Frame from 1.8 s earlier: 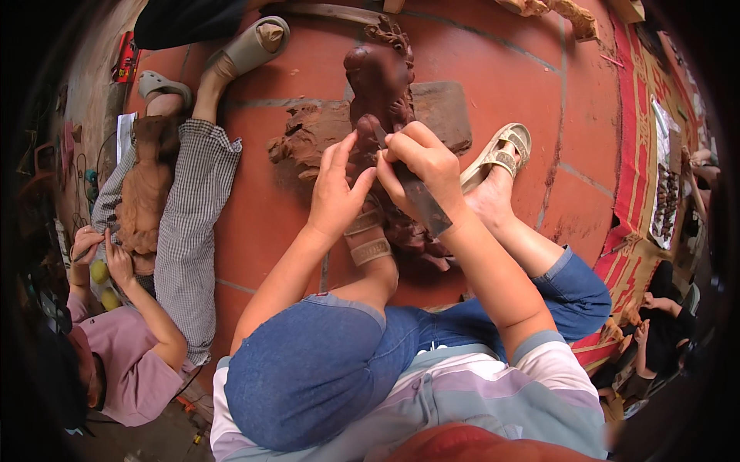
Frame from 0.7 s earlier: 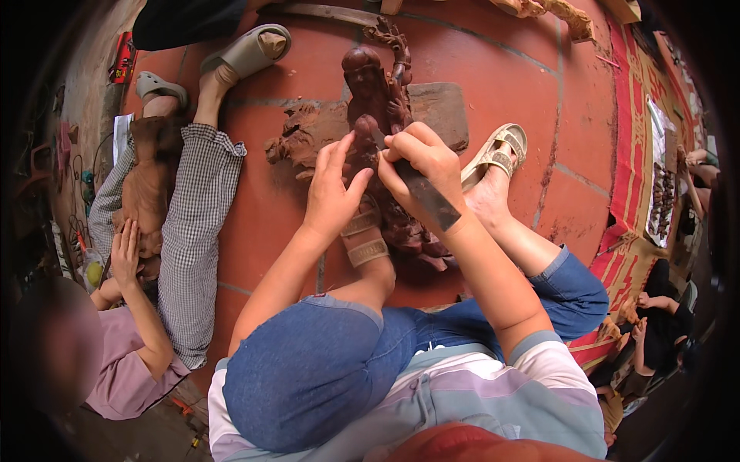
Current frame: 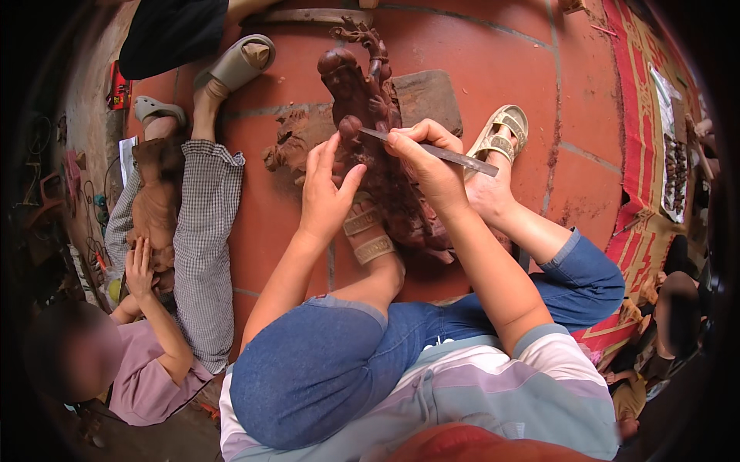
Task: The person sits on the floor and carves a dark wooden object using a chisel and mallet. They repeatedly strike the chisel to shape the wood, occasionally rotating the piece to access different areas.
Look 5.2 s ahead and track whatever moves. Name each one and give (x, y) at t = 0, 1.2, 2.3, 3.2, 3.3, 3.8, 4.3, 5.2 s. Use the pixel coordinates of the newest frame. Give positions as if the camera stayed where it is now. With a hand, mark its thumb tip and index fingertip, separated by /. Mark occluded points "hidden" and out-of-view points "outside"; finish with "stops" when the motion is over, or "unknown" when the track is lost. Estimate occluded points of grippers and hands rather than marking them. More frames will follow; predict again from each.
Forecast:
flat metal chisel: (432, 151) (421, 155) (424, 149) (423, 130) (421, 132) (428, 139) (412, 138) (423, 149)
left hand: (359, 168)/(338, 132) (358, 170)/(336, 133) (352, 174)/(339, 151) (362, 163)/(373, 155) (369, 159)/(383, 149) (386, 157)/(403, 150) (385, 151)/(401, 141) (397, 160)/(411, 138)
right hand: (392, 136)/(396, 141) (380, 137)/(389, 140) (386, 136)/(386, 128) (388, 121)/(392, 118) (387, 122)/(390, 118) (387, 128)/(391, 123) (380, 126)/(385, 123) (379, 131)/(387, 128)

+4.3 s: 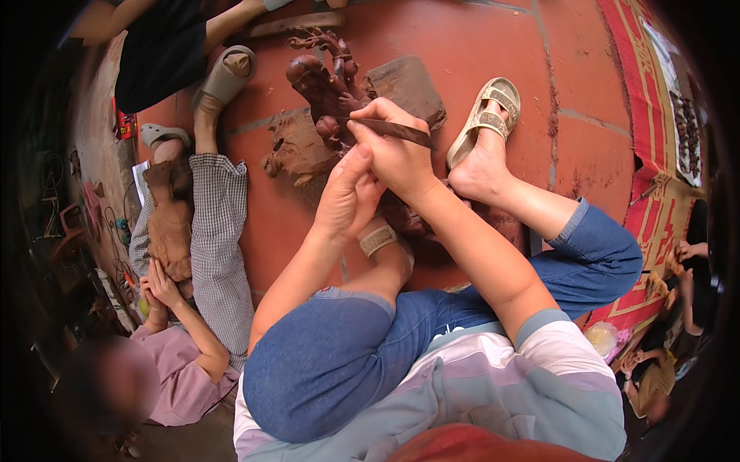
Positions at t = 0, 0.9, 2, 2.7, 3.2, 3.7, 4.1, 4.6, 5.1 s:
flat metal chisel: (387, 128) (394, 138) (393, 128) (389, 120) (383, 123) (396, 112) (493, 164) (478, 177) (475, 196)
left hand: (360, 145)/(381, 133) (365, 152)/(383, 128) (367, 139)/(387, 127) (369, 139)/(384, 120) (361, 139)/(383, 121) (377, 160)/(392, 140) (330, 145)/(332, 113) (341, 211)/(330, 222) (408, 231)/(401, 244)
right hand: (353, 122)/(358, 119) (350, 128)/(358, 123) (352, 125)/(359, 120) (351, 118)/(353, 113) (349, 124)/(352, 121) (352, 129)/(356, 122) (460, 155)/(461, 153) (455, 170)/(458, 172) (459, 187)/(460, 192)

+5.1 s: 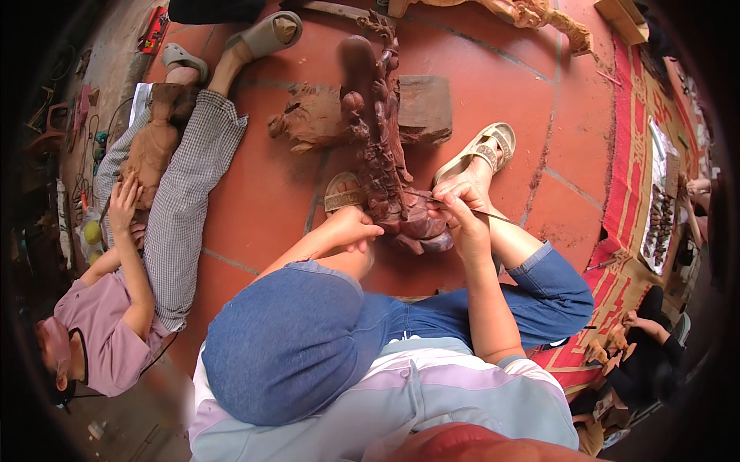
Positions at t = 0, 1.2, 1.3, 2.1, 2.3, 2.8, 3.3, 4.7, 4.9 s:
flat metal chisel: (460, 207) (466, 280) (465, 274) (420, 170) (393, 159) (384, 175) (360, 12) (344, 27) (349, 28)
left hand: (380, 230)/(370, 241) (364, 210)/(366, 213) (367, 211)/(368, 212) (340, 147)/(337, 128) (349, 138)/(343, 124) (361, 147)/(362, 134) (345, 67)/(339, 57) (355, 80)/(356, 83) (354, 84)/(353, 88)
right hand: (448, 195)/(447, 200) (446, 267)/(444, 268) (450, 260)/(446, 261) (398, 160)/(405, 153) (370, 147)/(378, 139) (365, 160)/(371, 155) (340, 28)/(339, 14) (346, 59)/(343, 48) (348, 61)/(342, 49)

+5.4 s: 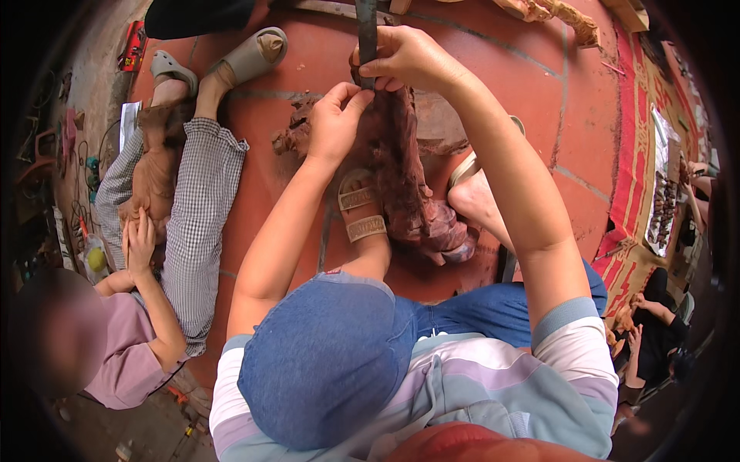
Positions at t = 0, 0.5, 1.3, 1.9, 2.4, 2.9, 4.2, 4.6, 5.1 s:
flat metal chisel: (367, 35) (343, 33) (329, 43) (316, 53) (324, 43) (344, 42) (388, 37) (386, 35) (374, 37)
left hand: (368, 94)/(364, 97) (362, 90)/(364, 93) (357, 92)/(364, 92) (351, 93)/(361, 94) (357, 89)/(363, 92) (366, 93)/(374, 93) (376, 96)/(373, 100) (372, 96)/(368, 99) (369, 99)/(365, 102)
right hand: (362, 73)/(355, 59) (350, 71)/(348, 57) (344, 74)/(335, 59) (334, 75)/(330, 60) (337, 72)/(335, 60) (351, 71)/(349, 60) (374, 72)/(371, 59) (371, 71)/(367, 58) (363, 73)/(359, 57)

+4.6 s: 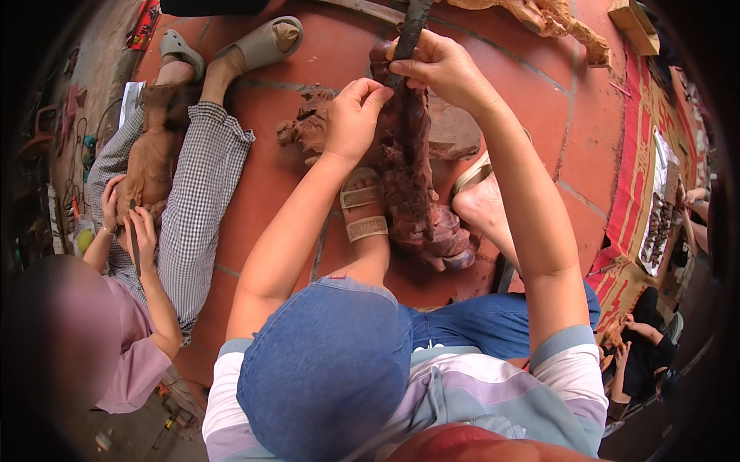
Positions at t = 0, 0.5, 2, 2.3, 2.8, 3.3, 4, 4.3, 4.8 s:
flat metal chisel: (409, 35) (398, 36) (467, 80) (457, 68) (458, 74) (504, 151) (441, 164) (452, 158) (452, 146)
left hand: (388, 94)/(383, 98) (385, 97)/(380, 101) (392, 188)/(392, 195) (410, 233)/(401, 249) (412, 235)/(403, 246) (387, 149)/(374, 111) (399, 211)/(399, 231) stops
right hand: (391, 69)/(388, 56) (383, 70)/(379, 54) (416, 94)/(427, 84) (402, 92)/(412, 85) (403, 95)/(412, 85) (462, 147)/(470, 138) (402, 133)/(411, 134) (406, 130)/(417, 132) (404, 122)/(413, 124)

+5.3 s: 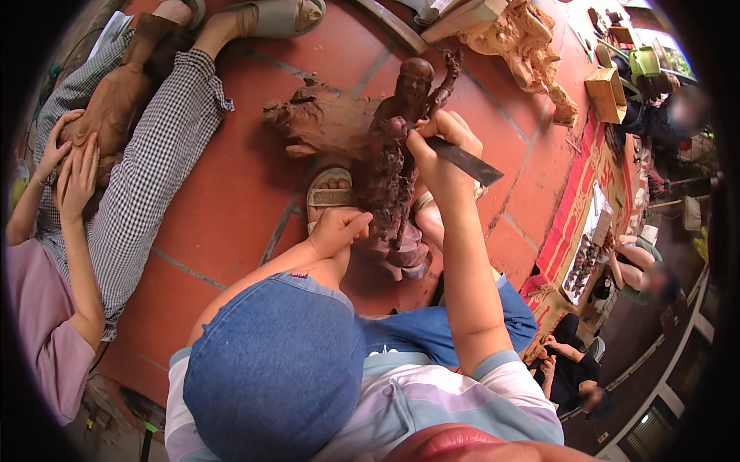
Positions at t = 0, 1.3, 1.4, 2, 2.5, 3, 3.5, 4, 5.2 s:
flat metal chisel: (456, 156) (449, 148) (457, 157) (457, 150) (457, 161) (506, 244) (438, 295) (448, 306) (453, 320)
left hand: (368, 216)/(363, 235) (368, 216)/(363, 235) (369, 217)/(363, 236) (369, 216)/(363, 235) (366, 212)/(362, 232) (349, 203)/(352, 223) (238, 245)/(250, 250) (163, 326)/(172, 292) (347, 267)/(312, 260)
right hand: (415, 133)/(424, 136) (410, 128)/(421, 131) (413, 130)/(424, 134) (420, 130)/(428, 134) (420, 131)/(429, 135) (481, 219)/(488, 226) (416, 285)/(422, 288) (426, 300)/(432, 303) (442, 310)/(449, 303)

